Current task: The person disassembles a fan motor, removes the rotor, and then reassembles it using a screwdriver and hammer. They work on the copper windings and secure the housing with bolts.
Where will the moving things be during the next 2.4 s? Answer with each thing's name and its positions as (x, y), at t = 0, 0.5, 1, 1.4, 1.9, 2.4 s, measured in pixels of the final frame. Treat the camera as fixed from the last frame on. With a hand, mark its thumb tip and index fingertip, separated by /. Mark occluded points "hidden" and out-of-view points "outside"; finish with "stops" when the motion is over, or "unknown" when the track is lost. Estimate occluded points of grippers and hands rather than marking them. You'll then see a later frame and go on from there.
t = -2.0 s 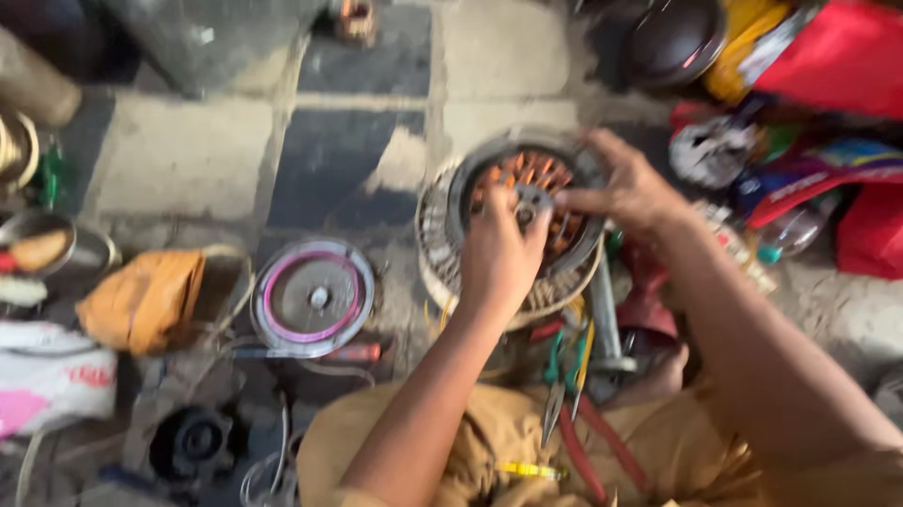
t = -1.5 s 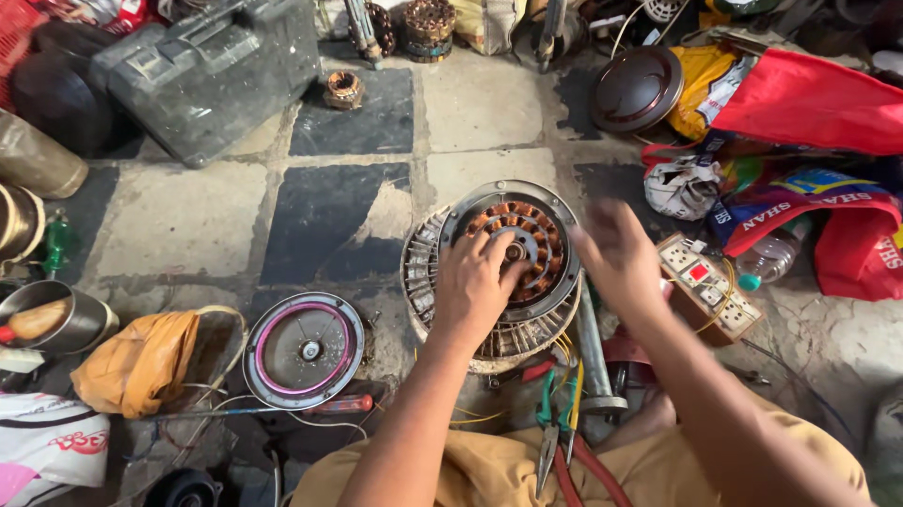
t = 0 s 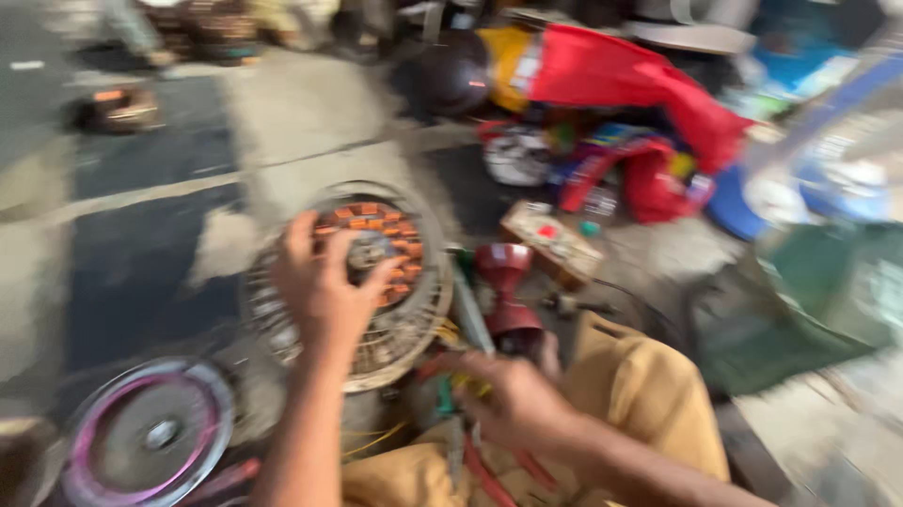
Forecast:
fan motor with copper windings in round metal housing: (367, 249) (376, 237) (371, 246) (363, 256) (347, 255) (369, 247)
small yellow screwdriver: (473, 383) (411, 232) (386, 244) (367, 239) (386, 251) (405, 263)
left hand: (394, 263)/(354, 234) (402, 251)/(375, 223) (402, 261)/(375, 235) (394, 264)/(361, 240) (370, 266)/(342, 237) (399, 254)/(363, 231)
right hand: (457, 391)/(434, 363) (425, 249)/(403, 228) (416, 236)/(405, 235) (394, 236)/(398, 234) (411, 286)/(371, 246) (438, 243)/(431, 229)

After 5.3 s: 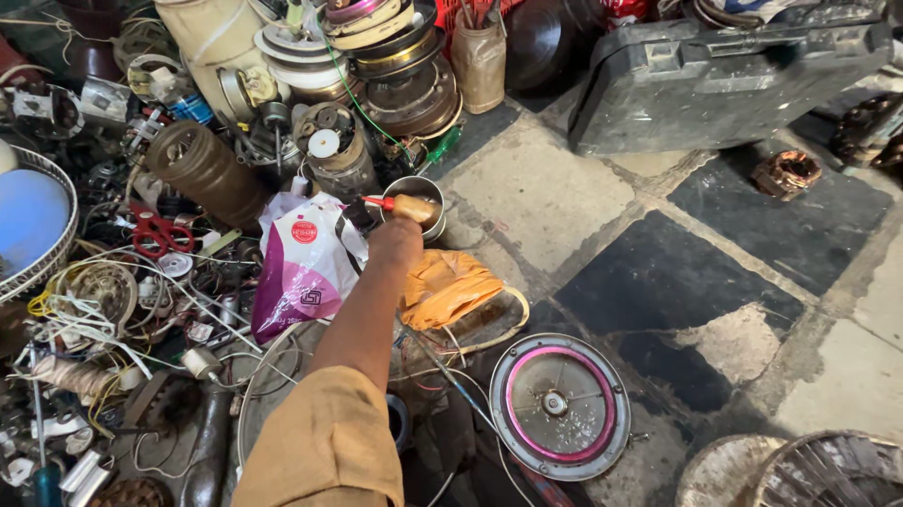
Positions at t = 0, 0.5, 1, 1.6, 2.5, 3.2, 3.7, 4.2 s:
left hand: (414, 235)/(413, 231) (424, 244)/(423, 232) (504, 328)/(542, 274) outside outside outside outside outside

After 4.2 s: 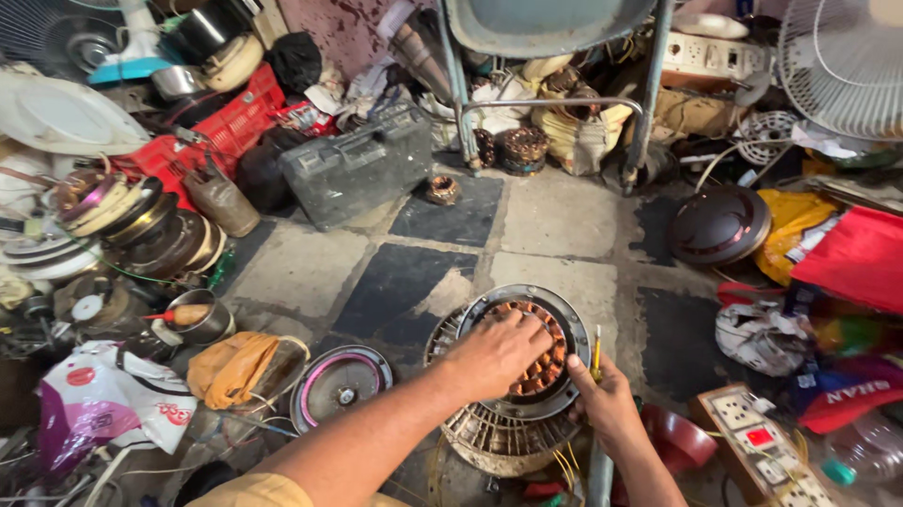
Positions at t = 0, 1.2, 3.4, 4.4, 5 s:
fan motor with copper windings in round metal housing: (523, 351) (526, 356) (485, 348) (509, 364) (474, 401)
left hand: (529, 357)/(543, 321) (531, 368)/(536, 328) (478, 311)/(463, 321) (500, 333)/(515, 335) (467, 356)/(469, 335)
right hand: (570, 359)/(566, 353) (572, 368)/(569, 358) (509, 325)/(520, 310) (532, 389)/(540, 375) (472, 471)/(465, 407)

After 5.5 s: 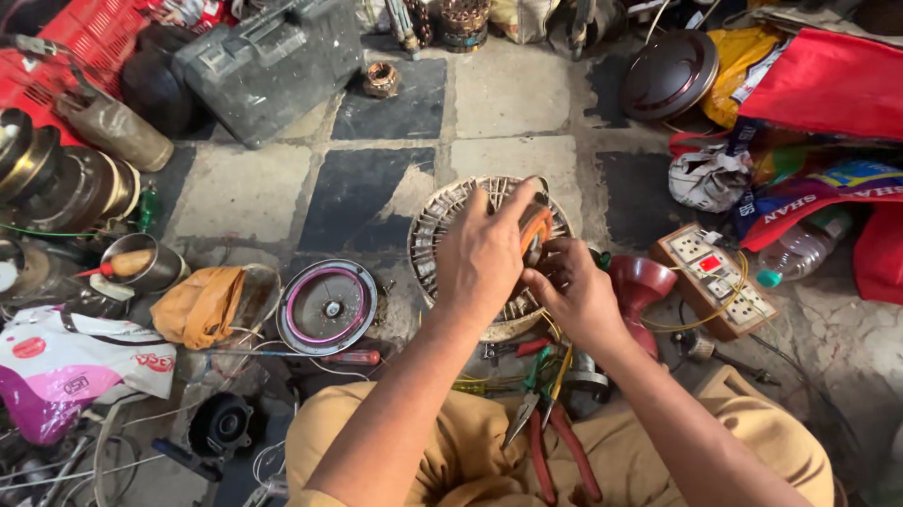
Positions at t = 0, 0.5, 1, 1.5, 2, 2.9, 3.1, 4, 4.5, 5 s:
fan motor with copper windings in round metal housing: (525, 237) (528, 240) (520, 249) (522, 246) (472, 249) (476, 235) (477, 239) (476, 231) stops
left hand: (510, 224)/(528, 180) (530, 229)/(534, 209) (510, 232)/(515, 208) (516, 231)/(521, 211) (430, 217)/(450, 200) (470, 243)/(466, 230) (471, 235)/(473, 228) (473, 224)/(475, 215) stops
right hand: (534, 277)/(553, 253) (540, 280)/(544, 257) (548, 259)/(550, 279) (529, 276)/(539, 255) (487, 259)/(505, 234) (498, 257)/(505, 257) (490, 274)/(503, 253) (480, 269)/(486, 253) (505, 240)/(499, 274) (476, 262)/(501, 242)

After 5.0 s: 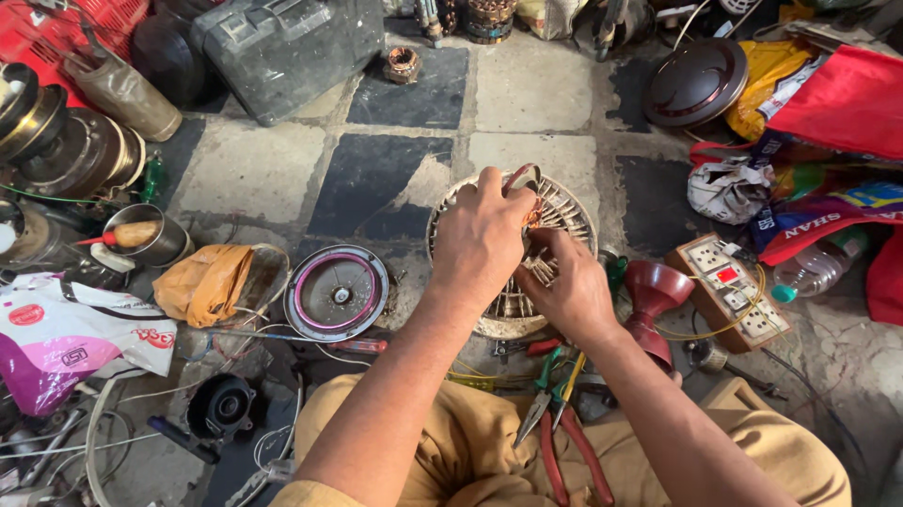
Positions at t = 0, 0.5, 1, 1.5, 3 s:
fan motor with copper windings in round metal housing: (519, 223) (521, 220) (521, 223) (542, 222) (525, 215)
left hand: (517, 211)/(519, 203) (510, 211)/(512, 203) (522, 213)/(523, 205) (543, 212)/(543, 195) (508, 209)/(520, 197)
right hand: (512, 258)/(537, 239) (552, 235)/(551, 262) (523, 256)/(538, 239) (547, 229)/(545, 229) (556, 232)/(548, 242)

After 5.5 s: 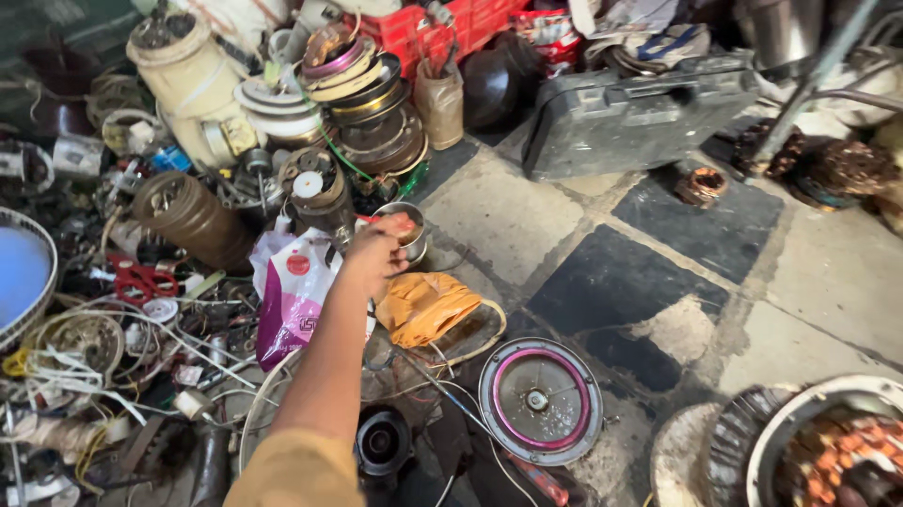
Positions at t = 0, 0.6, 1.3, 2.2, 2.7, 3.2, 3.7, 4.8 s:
left hand: (407, 238)/(420, 211) outside outside (867, 495)/(854, 438) (887, 480)/(834, 461) outside outside outside

